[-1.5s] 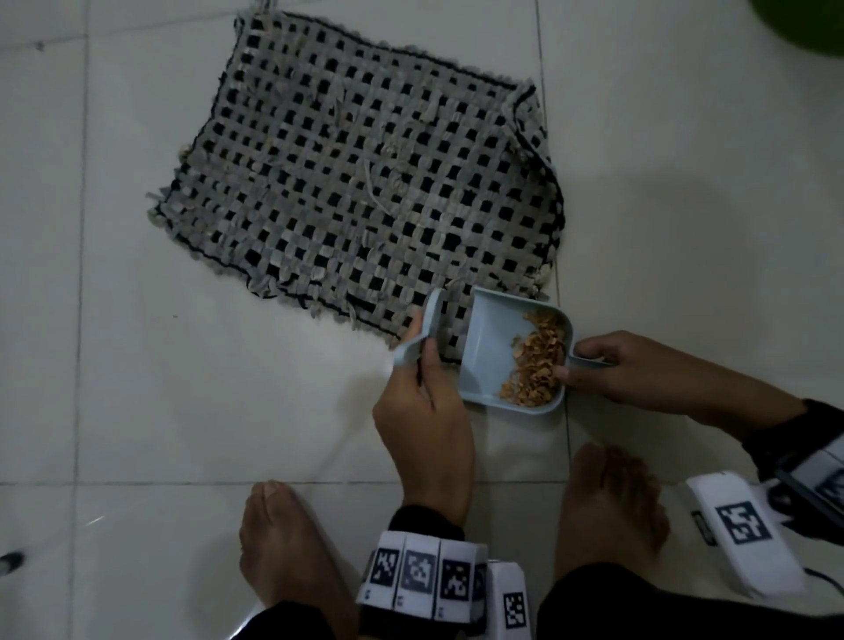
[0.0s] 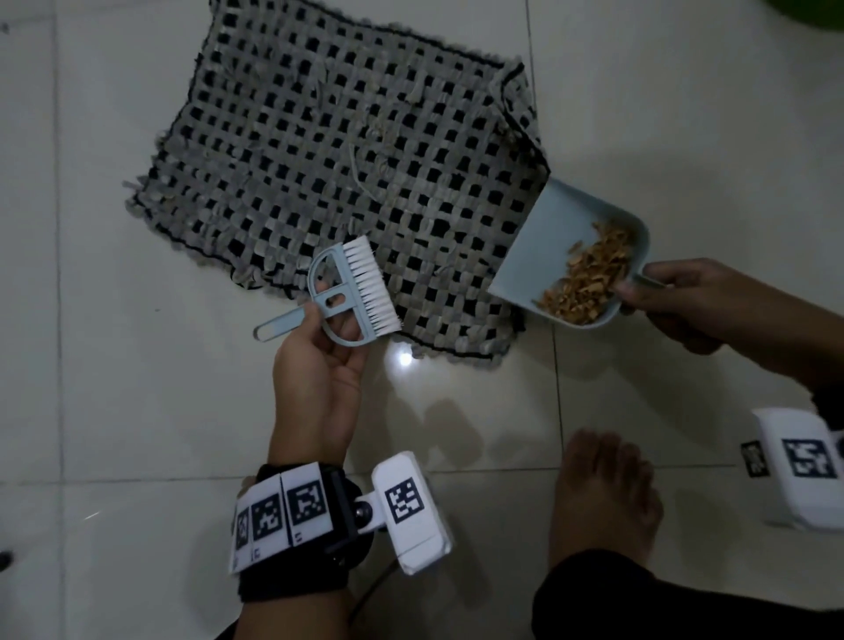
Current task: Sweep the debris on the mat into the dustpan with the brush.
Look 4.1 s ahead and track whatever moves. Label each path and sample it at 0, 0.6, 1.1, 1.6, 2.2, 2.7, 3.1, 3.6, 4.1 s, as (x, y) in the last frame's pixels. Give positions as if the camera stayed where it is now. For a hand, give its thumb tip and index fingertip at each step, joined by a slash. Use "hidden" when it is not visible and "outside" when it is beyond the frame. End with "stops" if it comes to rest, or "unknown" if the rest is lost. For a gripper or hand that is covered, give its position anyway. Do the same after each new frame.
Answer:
small light blue hand brush: (346, 296) (452, 275) (355, 267) (445, 272) (459, 267) (418, 253) (463, 262) (525, 285) (550, 286)
light blue dustpan: (572, 255) (512, 309) (505, 310) (506, 310) (512, 314) (509, 313) (514, 314) (495, 299) (498, 290)
pile of brown debris: (588, 277) (525, 324) (525, 324) (523, 324) (526, 327) (527, 324) (525, 326) (543, 291) hidden
left hand: (314, 305)/(337, 287) (457, 295)/(446, 254) (355, 284)/(353, 265) (453, 289)/(470, 310) (457, 283)/(464, 286) (419, 272)/(423, 253) (465, 284)/(464, 252) (538, 311)/(526, 271) (547, 303)/(544, 269)
right hand: (617, 283)/(628, 314) (543, 326)/(546, 351) (543, 325)/(541, 344) (541, 324)/(545, 344) (545, 329)/(547, 345) (544, 326)/(549, 345) (545, 327)/(550, 352) (538, 326)/(551, 359) (543, 319)/(550, 354)

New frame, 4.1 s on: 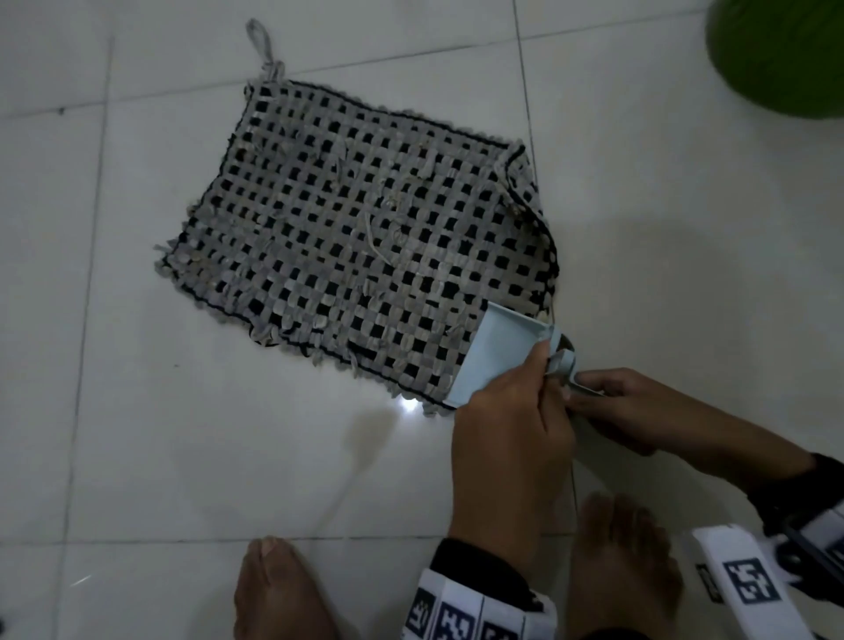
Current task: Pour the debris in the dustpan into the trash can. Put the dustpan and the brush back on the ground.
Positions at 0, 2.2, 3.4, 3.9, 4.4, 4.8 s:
small light blue hand brush: (558, 354) outside hidden hidden outside outside
light blue dustpan: (508, 354) outside hidden hidden outside outside
left hand: (556, 370)/(551, 336) outside unknown
right hand: (553, 384)/(560, 417) outside unknown

